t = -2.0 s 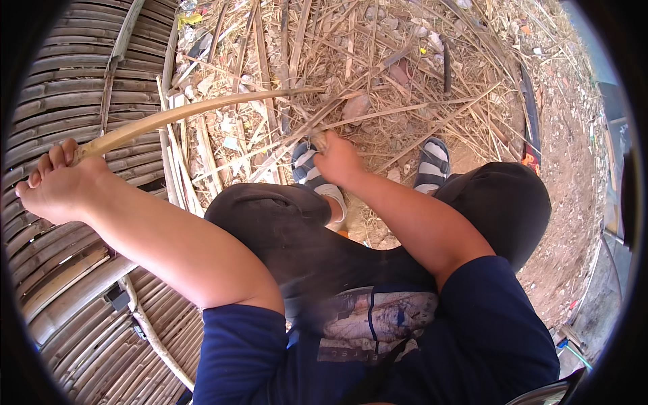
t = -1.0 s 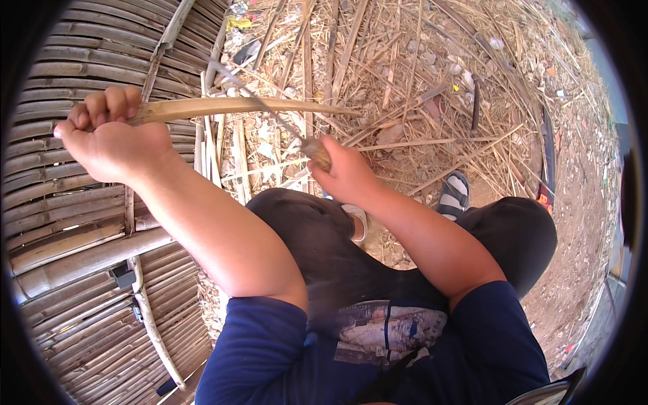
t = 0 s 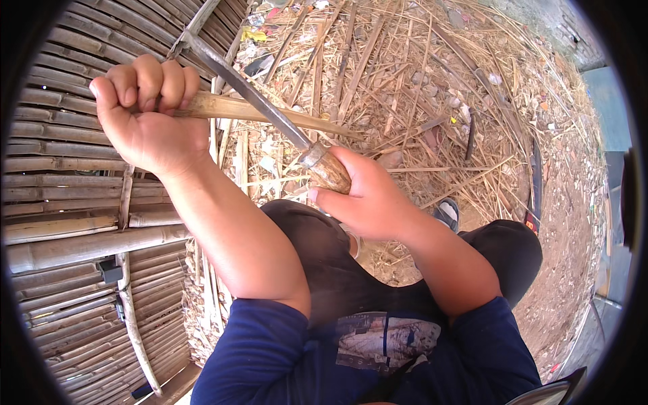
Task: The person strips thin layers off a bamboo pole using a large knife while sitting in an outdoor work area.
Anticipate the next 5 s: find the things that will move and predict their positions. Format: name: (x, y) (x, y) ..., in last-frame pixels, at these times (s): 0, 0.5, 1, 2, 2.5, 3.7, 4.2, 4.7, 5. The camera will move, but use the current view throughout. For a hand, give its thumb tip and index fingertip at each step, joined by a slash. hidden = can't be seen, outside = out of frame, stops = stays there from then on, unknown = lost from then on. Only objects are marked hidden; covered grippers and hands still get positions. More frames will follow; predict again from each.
large knife with wooden handle: (265, 107) (270, 111) (293, 112) (290, 105) (291, 112) (306, 129) (293, 116) (298, 129) (347, 156)
pale shaved bamboo strip: (241, 109) (248, 111) (256, 112) (267, 111) (261, 109) (281, 104) (273, 104) (260, 110) (257, 111)
left hand: (95, 82)/(131, 104) (97, 85)/(128, 112) (93, 89)/(126, 115) (95, 84)/(129, 115) (92, 78)/(131, 104) (104, 57)/(136, 96) (109, 58)/(137, 74) (78, 125)/(124, 97) (83, 115)/(120, 98)
right hand: (316, 193)/(317, 167) (320, 186)/(327, 170) (327, 180)/(333, 162) (329, 180)/(331, 156) (317, 183)/(326, 164) (326, 181)/(330, 159) (327, 181)/(333, 168) (325, 187)/(332, 173) (355, 188)/(363, 178)

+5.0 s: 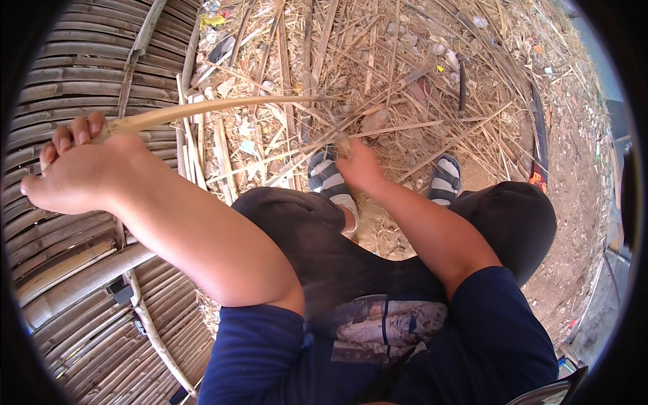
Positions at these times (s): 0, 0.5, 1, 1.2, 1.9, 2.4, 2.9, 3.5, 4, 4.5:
large knife with wooden handle: (326, 124) (354, 107) outside outside hidden hidden outside hidden outside outside
pale shaved bamboo strip: (194, 107) (187, 119) (199, 45) (232, 14) (504, 17) outside (511, 11) outside outside (209, 118)
left hand: (34, 182)/(56, 152) (27, 196)/(42, 188) (46, 272)/(62, 265) (45, 224)/(65, 221) (94, 67)/(99, 64) outside (547, 55)/(539, 22) (449, 53)/(442, 48) (201, 140)/(208, 155) (200, 243)/(207, 243)
right hand: (341, 158)/(348, 145) (355, 149)/(361, 141) outside/(412, 11) outside (517, 3)/(525, 5) (493, 64)/(491, 18) (498, 97)/(493, 37) (548, 50)/(545, 33) (512, 78)/(539, 62) (479, 82)/(509, 67)

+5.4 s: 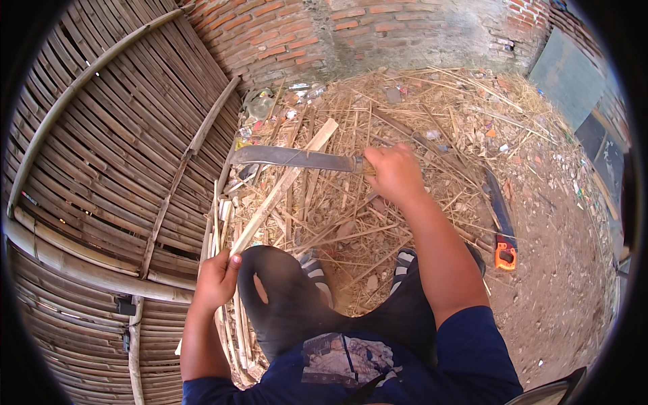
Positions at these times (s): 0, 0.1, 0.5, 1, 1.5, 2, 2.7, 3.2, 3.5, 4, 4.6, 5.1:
large knife with wooden handle: (312, 160) (307, 158) (285, 205) (295, 191) (366, 107) (297, 174) (389, 123) (397, 128) (398, 124) stops
pale shaved bamboo strip: (259, 219) (258, 216) (262, 213) (266, 221) (242, 220) (251, 219) (298, 225) (297, 234) (297, 232) (294, 239) (297, 233) (302, 224)
left hand: (238, 255)/(234, 266) (240, 255)/(237, 266) (244, 255)/(243, 267) (246, 258)/(241, 269) (225, 267)/(222, 277) (231, 265)/(227, 275) (271, 271)/(264, 274) outside/(249, 370) outside/(242, 388) outside/(319, 376) (280, 381)/(306, 319) (248, 317)/(238, 309)
right hand: (364, 176)/(369, 163) (362, 178)/(367, 166) (347, 192)/(347, 182) (352, 193)/(352, 182) (388, 154)/(392, 145) (351, 188)/(352, 182) (356, 153)/(367, 152) (364, 152)/(371, 151) (363, 151)/(370, 151) (363, 151)/(368, 150) stops

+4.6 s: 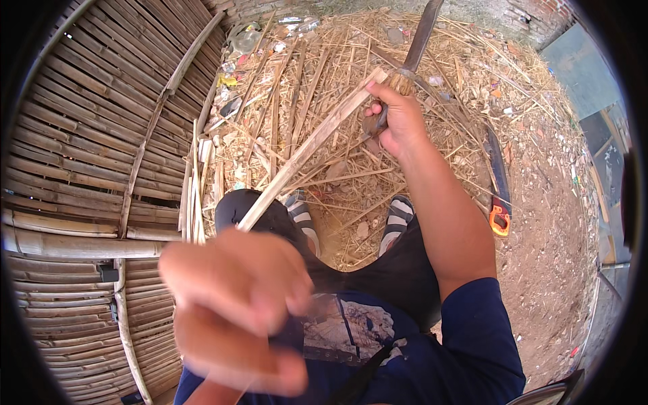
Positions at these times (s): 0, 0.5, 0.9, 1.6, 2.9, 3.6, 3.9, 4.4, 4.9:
large knife with wooden handle: (413, 59) (409, 57) (341, 67) (296, 120) (327, 75) (312, 122) (352, 69) (280, 171) (281, 162)
pale shaved bamboo strip: (283, 176) (289, 166) (270, 166) (274, 168) (271, 176) (273, 173) (276, 174) (271, 174) (263, 176)
left hand: outside/(312, 338) (230, 274)/(219, 265) (235, 281)/(229, 289) (235, 281)/(228, 292) (233, 283)/(228, 290) (233, 284)/(227, 293) (233, 285)/(227, 295) (232, 284)/(233, 294) (235, 286)/(228, 286)
right hand: (366, 84)/(374, 86) (364, 85)/(369, 84) (368, 107)/(375, 95) (365, 126)/(366, 117) (370, 119)/(372, 112) (364, 140)/(362, 133) (379, 116)/(384, 104) (340, 160)/(338, 150) (342, 158)/(339, 147)

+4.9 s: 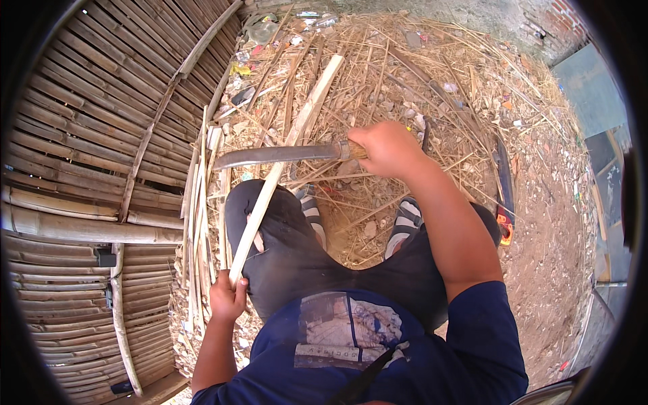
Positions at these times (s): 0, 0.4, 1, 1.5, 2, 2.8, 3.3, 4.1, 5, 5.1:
large knife with wooden handle: (302, 153) (302, 137) (397, 50) (436, 31) (467, 15) (478, 85) (474, 84) (472, 85) (491, 49) (475, 26)
pale shaved bamboo strip: (279, 166) (283, 163) (223, 135) (273, 105) (223, 201) (223, 205) (223, 205) hidden hidden hidden
brown bamboo strip: hidden hidden hidden hidden hidden (214, 232) (212, 229) (166, 229) (193, 124) (268, 96)
left hand: (241, 277)/(233, 277) (239, 275)/(230, 275) (210, 210)/(202, 218) (247, 150)/(242, 154) (227, 257)/(222, 260) (239, 257)/(224, 254) (232, 257)/(227, 254) (159, 267)/(156, 274) (193, 154)/(200, 152) (259, 120)/(267, 119)
right hand: (364, 154)/(362, 143) (366, 144)/(368, 136) (392, 93)/(401, 89) (407, 61)/(414, 66) (442, 51)/(451, 56) (471, 111)/(478, 124) (466, 114)/(474, 125) (462, 112)/(468, 123) (465, 69)/(460, 75) (447, 41)/(444, 45)

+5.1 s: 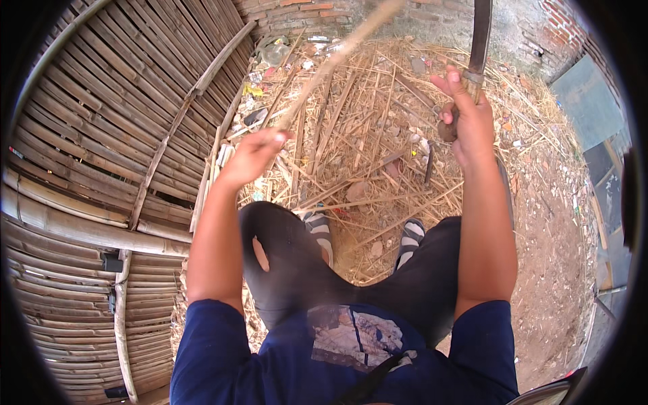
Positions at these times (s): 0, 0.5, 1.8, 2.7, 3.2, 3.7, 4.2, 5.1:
large knife with wooden handle: (477, 61) (485, 74) (425, 59) (364, 80) (359, 80) (341, 80) (298, 116) (259, 125)
brown bamboo strip: (289, 119) (415, 126) (341, 106) (337, 107) (336, 107) (322, 103) (312, 113) (293, 113)
left hand: (283, 142)/(288, 142) (387, 156)/(385, 148) (339, 131)/(332, 135) (340, 133)/(336, 135) (340, 134)/(333, 140) (329, 130)/(338, 138) (298, 147)/(313, 158) (235, 177)/(263, 183)
right hand: (453, 76)/(450, 78) (446, 95)/(449, 96) (413, 110)/(419, 101) (373, 136)/(376, 129) (370, 137)/(374, 135) (347, 144)/(381, 108) (331, 148)/(349, 99) (291, 124)/(302, 114)

